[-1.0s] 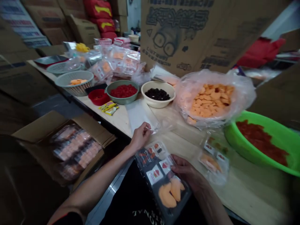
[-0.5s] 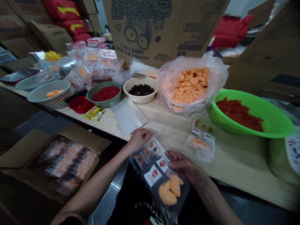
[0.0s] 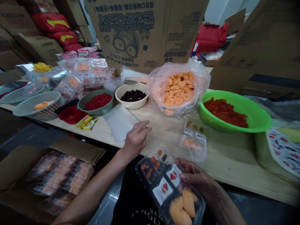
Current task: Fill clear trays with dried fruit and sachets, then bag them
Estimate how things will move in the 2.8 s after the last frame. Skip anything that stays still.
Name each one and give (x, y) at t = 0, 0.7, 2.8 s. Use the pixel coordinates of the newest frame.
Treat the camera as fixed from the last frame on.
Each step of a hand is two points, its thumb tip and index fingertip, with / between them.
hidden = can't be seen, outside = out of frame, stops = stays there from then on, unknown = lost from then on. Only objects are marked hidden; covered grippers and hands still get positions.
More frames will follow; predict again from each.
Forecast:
bagged tray of dried fruit and sachets: (170, 187) (182, 178) (155, 147)
left hand: (145, 130)/(152, 129) (153, 141)/(169, 134) (158, 161)/(156, 152)
right hand: (182, 178)/(176, 171) (192, 168)/(186, 161) (150, 138)/(145, 135)

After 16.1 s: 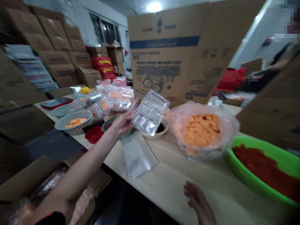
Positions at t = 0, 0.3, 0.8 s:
clear compartment tray: (151, 113) outside (217, 213)
left hand: (137, 116)/(132, 118) (196, 214)/(185, 213) (175, 185)/(177, 176)
right hand: (188, 193)/(185, 177) outside/(210, 197) (241, 223)/(245, 209)

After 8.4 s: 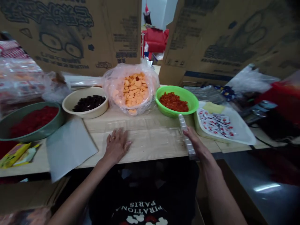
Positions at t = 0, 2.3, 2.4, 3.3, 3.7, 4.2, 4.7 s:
clear compartment tray: (187, 136) (179, 134) stops
left hand: (130, 142)/(127, 132) (89, 98)/(89, 99) (78, 95)/(80, 95) (123, 124)/(125, 124) (122, 126)/(124, 125) (135, 121)/(137, 121) (152, 118)/(150, 119)
right hand: (183, 129)/(180, 124) (147, 134)/(146, 124) (161, 130)/(161, 124) (141, 136)/(137, 130) (129, 146)/(125, 136) (122, 149)/(119, 138) (146, 146)/(141, 138)

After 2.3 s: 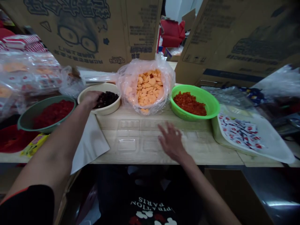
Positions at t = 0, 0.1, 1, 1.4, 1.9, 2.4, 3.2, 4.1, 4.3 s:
dark dried fruit piece: hidden hidden hidden hidden hidden hidden (180, 128) (175, 123) (175, 123)
left hand: (103, 94)/(103, 95) (93, 92)/(95, 91) (135, 123)/(136, 123) (133, 125)/(136, 124) (148, 122)/(150, 121) (166, 120)/(163, 121) (191, 124)/(190, 128) (154, 117)/(155, 118) (152, 125)/(156, 123)
right hand: (160, 137)/(159, 126) (175, 134)/(175, 126) (154, 138)/(149, 131) (141, 148)/(137, 137) (134, 150)/(131, 138) (159, 149)/(154, 141) (193, 150)/(192, 140) (199, 136)/(198, 129) (198, 132)/(197, 128)

